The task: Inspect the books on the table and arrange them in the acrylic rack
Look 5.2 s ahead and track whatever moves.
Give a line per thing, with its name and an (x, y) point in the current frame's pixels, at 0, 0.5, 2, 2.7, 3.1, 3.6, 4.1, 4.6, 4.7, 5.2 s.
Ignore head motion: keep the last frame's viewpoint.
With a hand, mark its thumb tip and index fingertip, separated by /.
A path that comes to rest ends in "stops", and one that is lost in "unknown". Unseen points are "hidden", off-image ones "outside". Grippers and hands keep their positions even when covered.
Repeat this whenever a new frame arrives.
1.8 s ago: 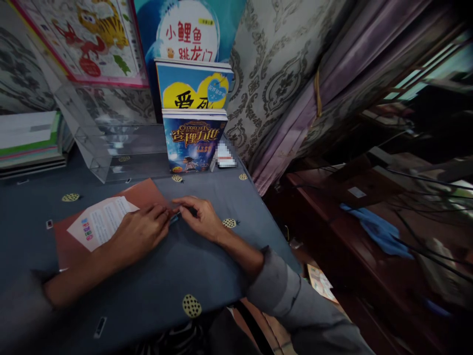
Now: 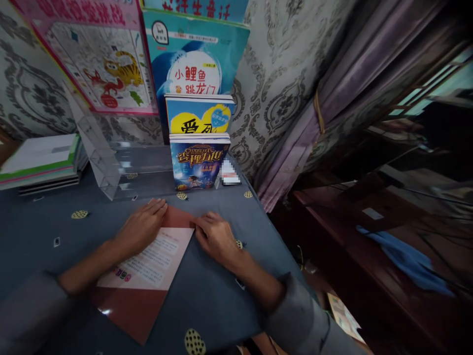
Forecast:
reddish-brown picture puzzle book: (145, 259) (149, 258) (158, 256) (158, 255) stops
left hand: (159, 218)/(169, 206) (172, 225)/(184, 213) (172, 211)/(182, 200) (173, 214)/(185, 205) (173, 214)/(185, 203) (174, 214)/(185, 206) (175, 220)/(189, 212) (174, 229)/(189, 221) (175, 231)/(189, 222) (175, 242)/(192, 235)
right hand: (197, 227)/(188, 223) (199, 225)/(191, 226) (187, 213)/(175, 213) (189, 216)/(175, 215) (187, 218)/(176, 211) (187, 221)/(176, 216) (189, 225)/(176, 221) (193, 234)/(177, 230) (194, 236)/(178, 232) (197, 248)/(179, 244)

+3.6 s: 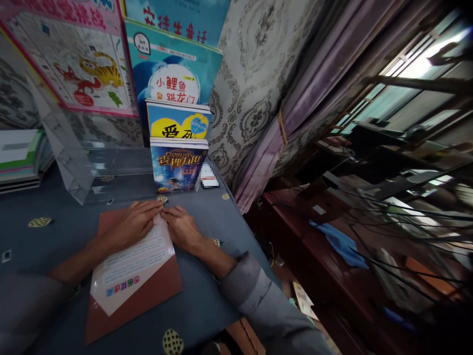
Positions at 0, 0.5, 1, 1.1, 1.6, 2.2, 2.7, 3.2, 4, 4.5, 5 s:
reddish-brown picture puzzle book: (133, 262) (134, 258) (134, 257) (135, 258) (132, 258) (131, 263) (133, 242) (132, 241) (132, 238) (131, 241) (129, 242)
left hand: (154, 216)/(165, 208) (155, 222)/(169, 213) (154, 231)/(169, 222) (154, 233)/(169, 224) (154, 244)/(172, 235) (156, 251)/(172, 239) (156, 233)/(172, 224) (159, 228)/(171, 220) (159, 250)/(173, 244) (162, 284)/(176, 263) (149, 303)/(170, 282)
right hand: (168, 222)/(156, 218) (170, 226)/(156, 223) (173, 235)/(157, 231) (174, 237)/(158, 233) (177, 248)/(159, 245) (163, 328)/(160, 254) (158, 294)/(158, 239) (157, 289)/(159, 241) (159, 280)/(164, 260) (167, 291)/(168, 254) (160, 315)/(152, 269)

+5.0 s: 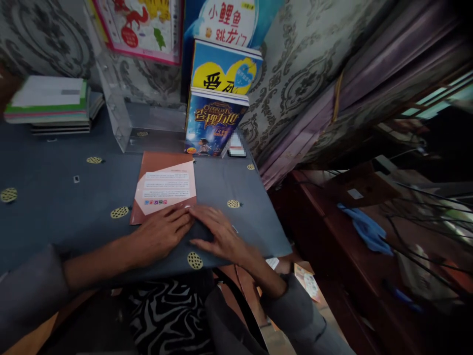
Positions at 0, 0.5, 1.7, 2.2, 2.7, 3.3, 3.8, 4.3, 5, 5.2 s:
reddish-brown picture puzzle book: (166, 185) (164, 186) (167, 186) (168, 187) (167, 187) (165, 189) (166, 190) (167, 206) (156, 234) (153, 232)
left hand: (179, 234)/(195, 224) (144, 241)/(166, 225) (114, 246)/(147, 230) (122, 246)/(145, 237) (126, 233)/(145, 223) (168, 181)/(177, 165) (185, 205)/(197, 189) (181, 264)/(208, 229) (166, 277)/(195, 272) (160, 265)/(185, 256)
right hand: (189, 241)/(185, 208) (193, 233)/(182, 218) (139, 189)/(131, 179) (148, 171)/(142, 158) (182, 170)/(178, 158) (189, 165)/(183, 157) (187, 167)/(182, 159) (186, 188)/(181, 173) (197, 214)/(184, 200) (202, 222)/(186, 206)

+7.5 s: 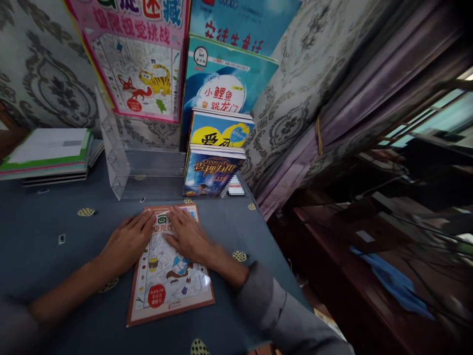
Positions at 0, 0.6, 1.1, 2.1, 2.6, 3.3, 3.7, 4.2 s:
left hand: (144, 231)/(156, 219) (159, 233)/(161, 212) (186, 247)/(198, 220) (193, 333)/(221, 307) (161, 227)/(172, 215) (157, 224)/(169, 213) (158, 226)/(170, 215) (162, 239)/(171, 212)
right hand: (163, 235)/(164, 214) (196, 210)/(189, 199) (196, 210)/(187, 201) (188, 223)/(182, 208) (187, 222)/(182, 210) (127, 308)/(124, 276) (153, 312)/(156, 271) (200, 307)/(191, 273)

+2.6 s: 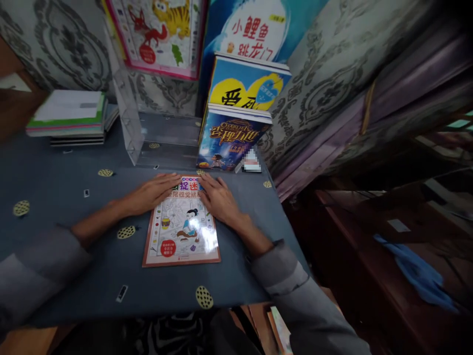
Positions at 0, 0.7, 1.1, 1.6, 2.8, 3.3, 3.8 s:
left hand: (173, 193)/(184, 183) (170, 190)/(181, 182) (171, 192)/(182, 183) (174, 203)/(183, 181) (211, 270)/(225, 230) (184, 256)/(199, 224) (157, 179)/(158, 172)
right hand: (199, 192)/(194, 180) (143, 254)/(140, 230) (165, 261)/(168, 230) (207, 263)/(201, 234) (214, 275)/(207, 250) (210, 260)/(204, 241) (189, 221)/(192, 197)

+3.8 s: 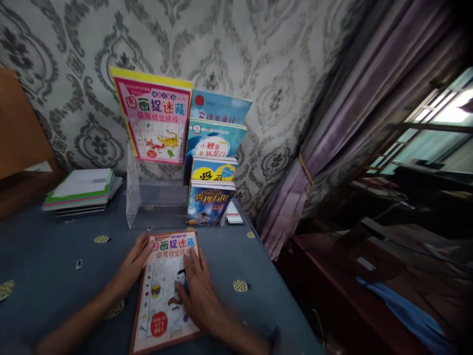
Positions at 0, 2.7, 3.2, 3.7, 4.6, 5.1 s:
reddish-brown picture puzzle book: (170, 286) hidden (167, 245) (161, 239) (150, 131) (146, 136)

